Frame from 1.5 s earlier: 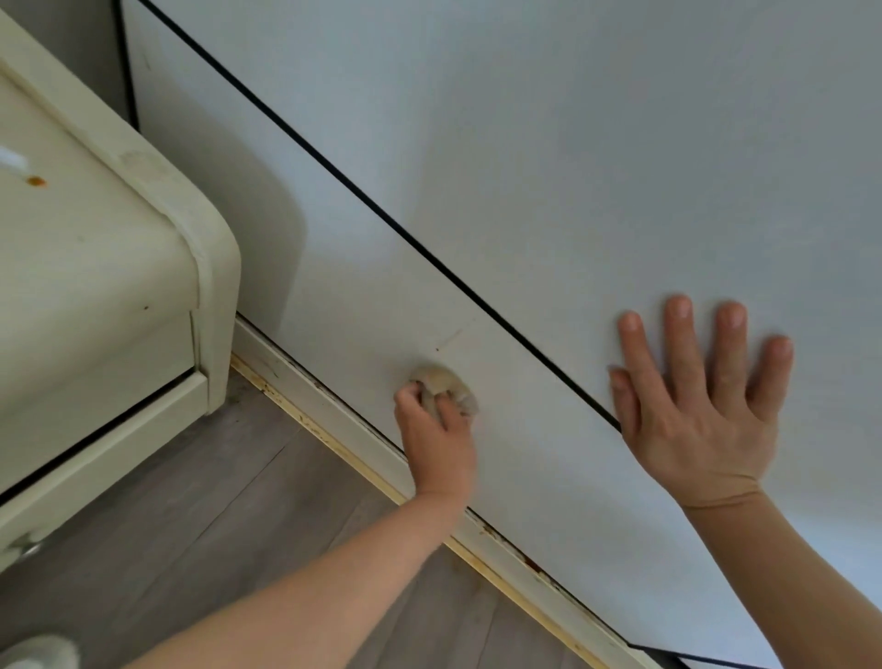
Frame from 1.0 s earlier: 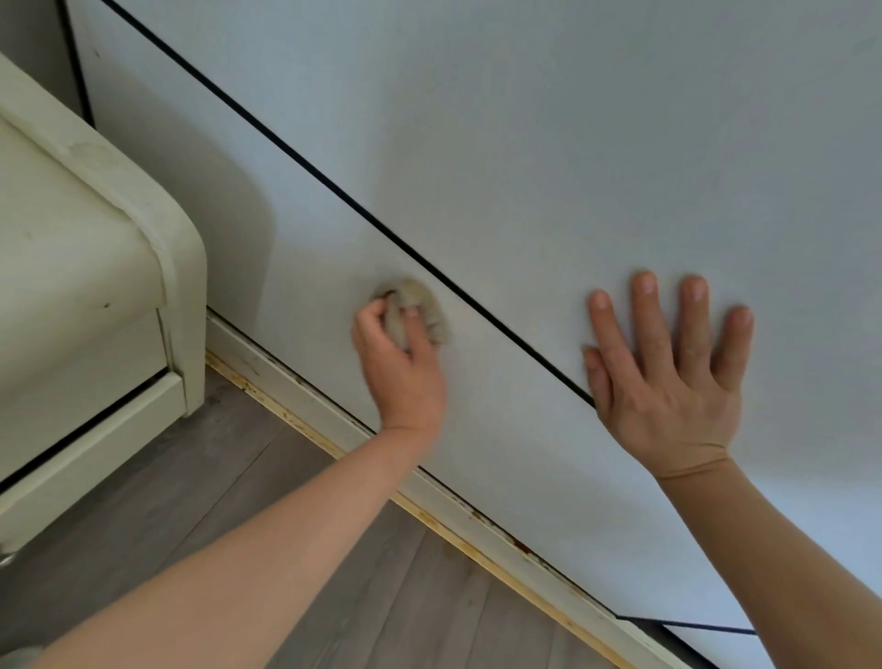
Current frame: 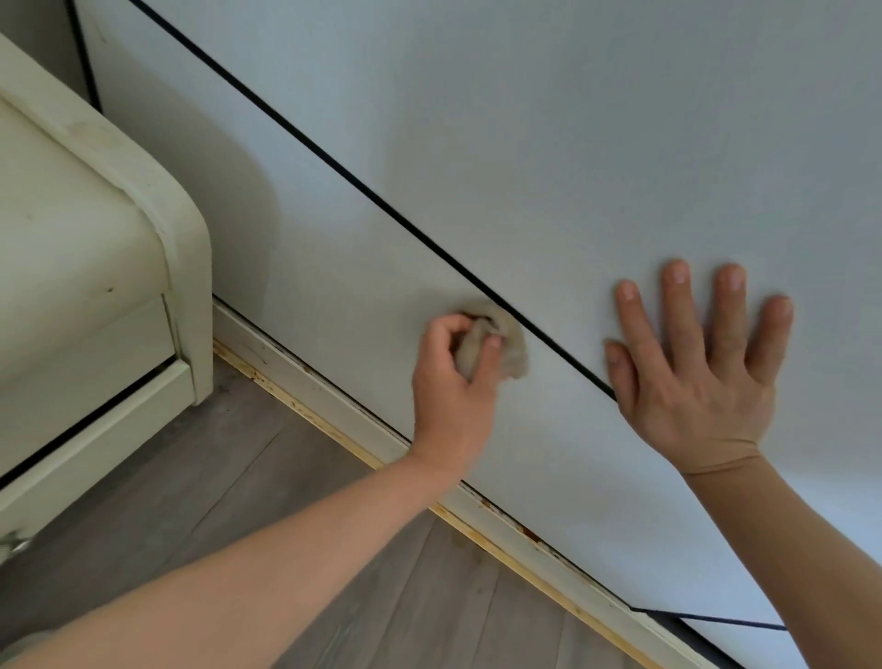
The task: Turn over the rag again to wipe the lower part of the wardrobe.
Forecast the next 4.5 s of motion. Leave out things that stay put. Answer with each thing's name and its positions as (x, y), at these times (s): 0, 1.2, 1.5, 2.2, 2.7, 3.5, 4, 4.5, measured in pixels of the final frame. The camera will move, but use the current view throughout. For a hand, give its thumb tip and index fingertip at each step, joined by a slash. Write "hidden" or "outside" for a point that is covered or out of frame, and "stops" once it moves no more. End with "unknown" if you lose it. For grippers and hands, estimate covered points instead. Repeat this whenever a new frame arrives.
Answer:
beige and pink cleaning rag: (492, 342) (370, 305) (502, 327) (454, 284) (455, 322) (469, 334) (446, 255) (487, 289)
white sliding wardrobe door with black trim: (496, 232) (496, 232) (510, 257) (499, 245) (537, 239) (549, 264) (549, 257) (561, 276)
left hand: (490, 334)/(478, 327) (361, 296)/(360, 301) (496, 322)/(485, 317) (459, 278)/(442, 277) (453, 316)/(442, 315) (463, 329)/(448, 327) (445, 245)/(432, 246) (473, 277)/(458, 275)
right hand: (621, 337)/(649, 278) (666, 380)/(699, 325) (675, 389)/(709, 332) (521, 283)/(534, 214) (561, 317)/(578, 254) (578, 325)/(597, 266) (581, 335)/(601, 274) (613, 360)/(634, 302)

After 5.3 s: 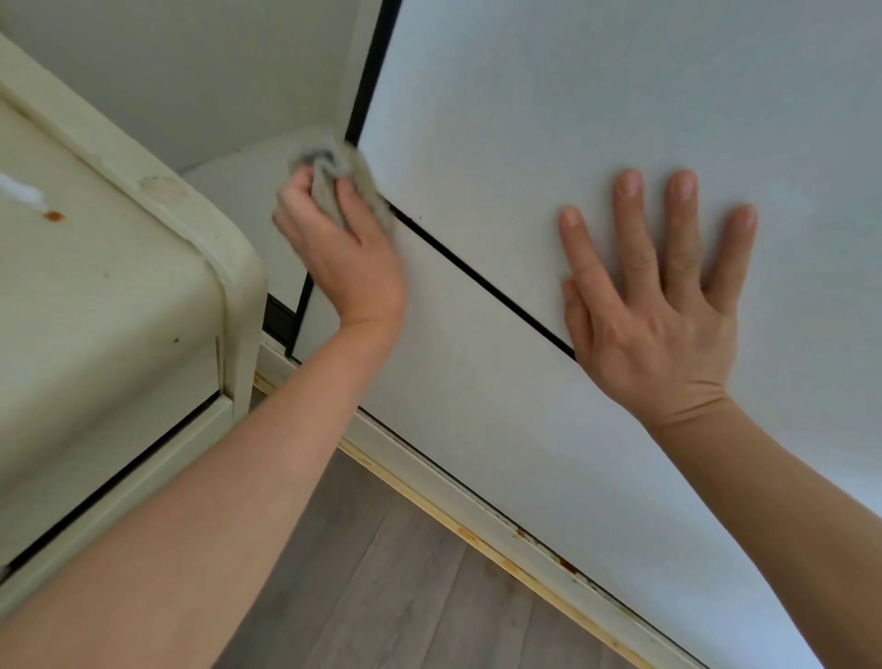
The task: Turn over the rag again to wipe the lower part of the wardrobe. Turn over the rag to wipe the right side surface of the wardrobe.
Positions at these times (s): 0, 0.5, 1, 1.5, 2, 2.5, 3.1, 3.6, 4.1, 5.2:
beige and pink cleaning rag: (340, 183) (413, 201) (366, 358) (330, 336) (516, 435) (559, 472) hidden hidden hidden hidden
white sliding wardrobe door with black trim: (620, 297) (587, 306) (587, 306) (581, 302) (684, 300) (693, 258) hidden hidden hidden hidden
left hand: (340, 189)/(325, 180) (412, 204)/(396, 198) (365, 352)/(359, 350) (322, 329)/(319, 332) (510, 428)/(502, 428) (524, 447)/(545, 459) unknown
right hand: (592, 273)/(601, 200) (592, 272)/(600, 197) (585, 260)/(589, 182) (573, 239)/(563, 163) (756, 359)/(755, 274) (708, 351)/(687, 291) unknown

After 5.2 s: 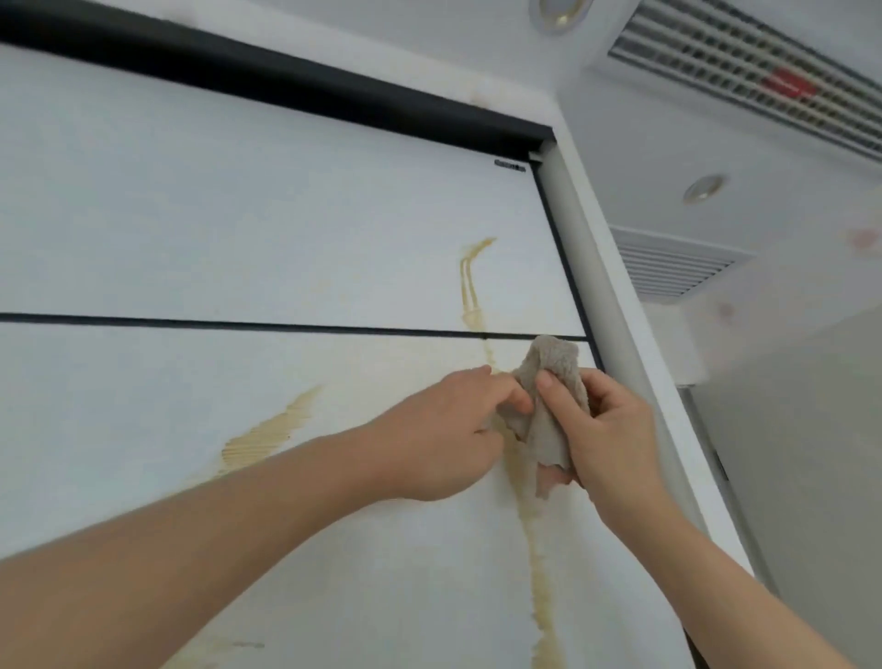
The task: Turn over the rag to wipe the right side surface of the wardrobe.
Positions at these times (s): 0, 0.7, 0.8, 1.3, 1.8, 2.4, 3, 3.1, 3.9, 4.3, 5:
beige and pink cleaning rag: (547, 407) (447, 300) (521, 258) (525, 235) (524, 263) (509, 223) (489, 187) (415, 194) (331, 258) (306, 234) (187, 243)
left hand: (488, 427)/(530, 407) (375, 239)/(388, 228) (374, 238)/(388, 228) (364, 236)/(380, 219) (364, 235)/(381, 214) (361, 225)/(379, 200) (337, 208)/(351, 188) (326, 202)/(340, 180) (195, 173)/(217, 158) (167, 143)/(202, 136) (160, 162)/(190, 140)
right hand: (539, 379)/(538, 398) (448, 290)/(433, 284) (522, 246)/(520, 253) (528, 210)/(527, 227) (517, 244)/(521, 257) (514, 196)/(505, 236) (491, 171)/(488, 200) (415, 181)/(419, 209) (327, 270)/(339, 268) (299, 242)/(306, 234) (163, 222)/(177, 231)

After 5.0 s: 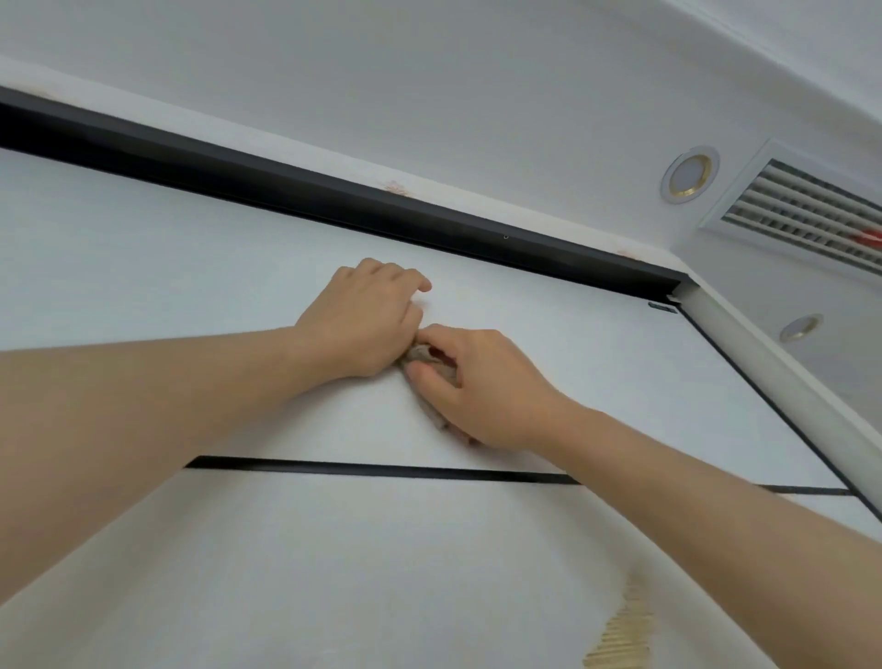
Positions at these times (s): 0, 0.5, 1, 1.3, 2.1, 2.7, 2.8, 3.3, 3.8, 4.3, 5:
beige and pink cleaning rag: (436, 375) (530, 296) (482, 267) (368, 326) (551, 349) (416, 266) (355, 254) (365, 233) (291, 222) (173, 194) outside
left hand: (409, 296)/(425, 278) (401, 277)/(420, 265) (391, 258)/(409, 253) (289, 189)/(315, 195) (60, 223)/(117, 240) (40, 210)/(101, 231) (39, 207)/(101, 221) (22, 197)/(89, 199) outside/(14, 156) outside outside
right hand: (421, 354)/(422, 363) (533, 290)/(533, 316) (495, 283)/(480, 275) (387, 338)/(357, 321) (542, 355)/(544, 357) (407, 267)/(415, 285) (359, 258)/(357, 274) (359, 238)/(369, 243) (275, 213)/(290, 236) (163, 207)/(180, 208) outside

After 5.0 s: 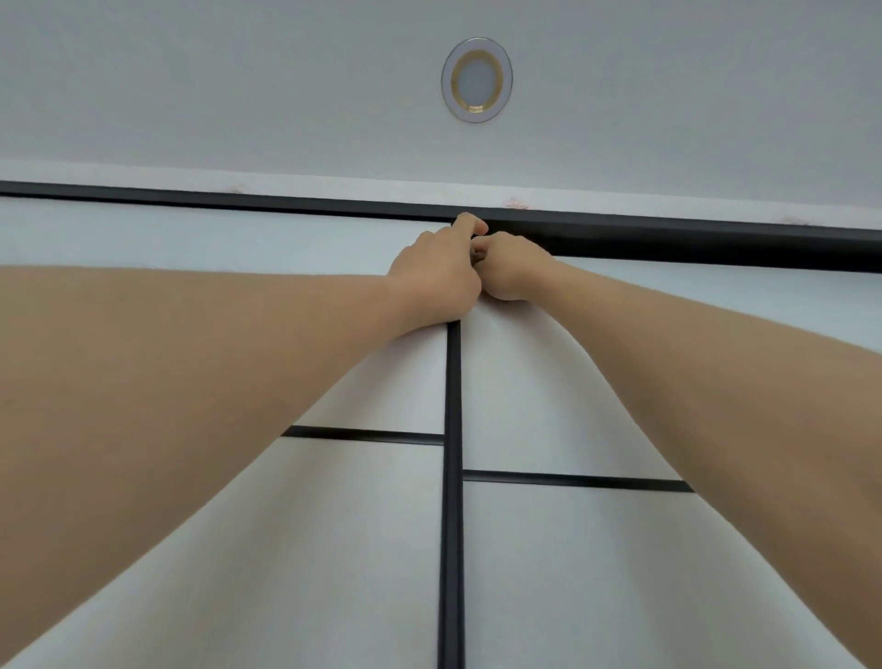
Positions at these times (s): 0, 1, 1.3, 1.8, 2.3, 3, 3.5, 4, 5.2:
beige and pink cleaning rag: (478, 255) outside (589, 546) (662, 486) (773, 528) outside outside outside outside
left hand: (455, 266)/(476, 223) (511, 415)/(537, 382) (498, 480)/(547, 425) (499, 512)/(536, 466) (531, 541)/(549, 487) (742, 606)/(698, 530) (816, 661)/(727, 533) (862, 608)/(784, 531) outside/(799, 550)
right hand: (475, 266)/(463, 269) outside (569, 569)/(537, 540) (657, 478)/(637, 466) (760, 534)/(733, 503) outside outside outside outside

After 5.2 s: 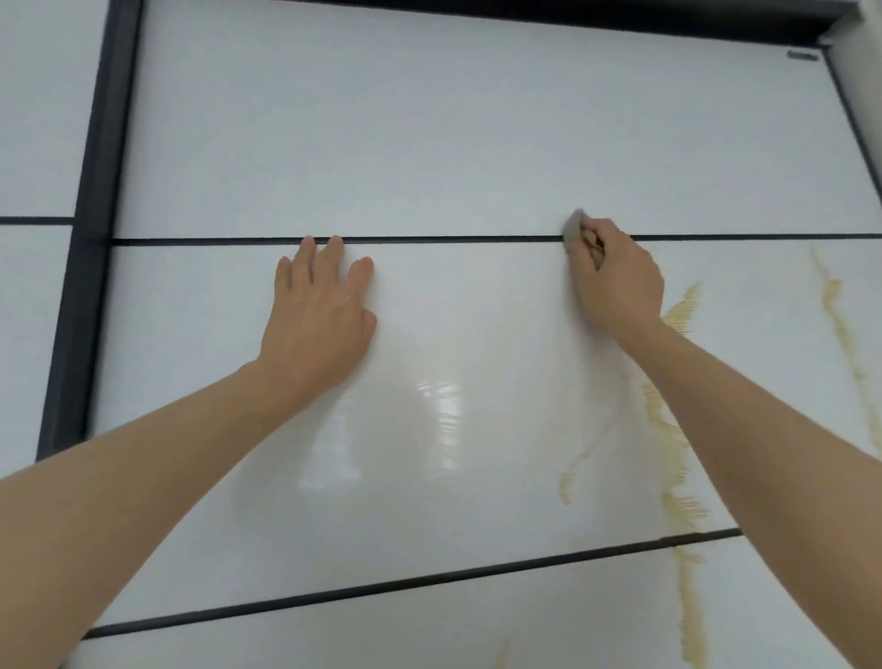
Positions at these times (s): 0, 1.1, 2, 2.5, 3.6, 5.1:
beige and pink cleaning rag: (582, 236) (612, 253) (595, 535) (598, 398) (742, 254) (805, 393)
left hand: (350, 307)/(349, 273) (512, 299)/(508, 284) (529, 311)/(525, 270) (526, 310)/(526, 270) (623, 302)/(606, 261) (746, 294)/(730, 276)
right hand: (564, 228)/(562, 220) (611, 258)/(599, 241) (602, 535)/(589, 539) (608, 420)/(593, 409) (754, 255)/(739, 242) (819, 393)/(797, 395)

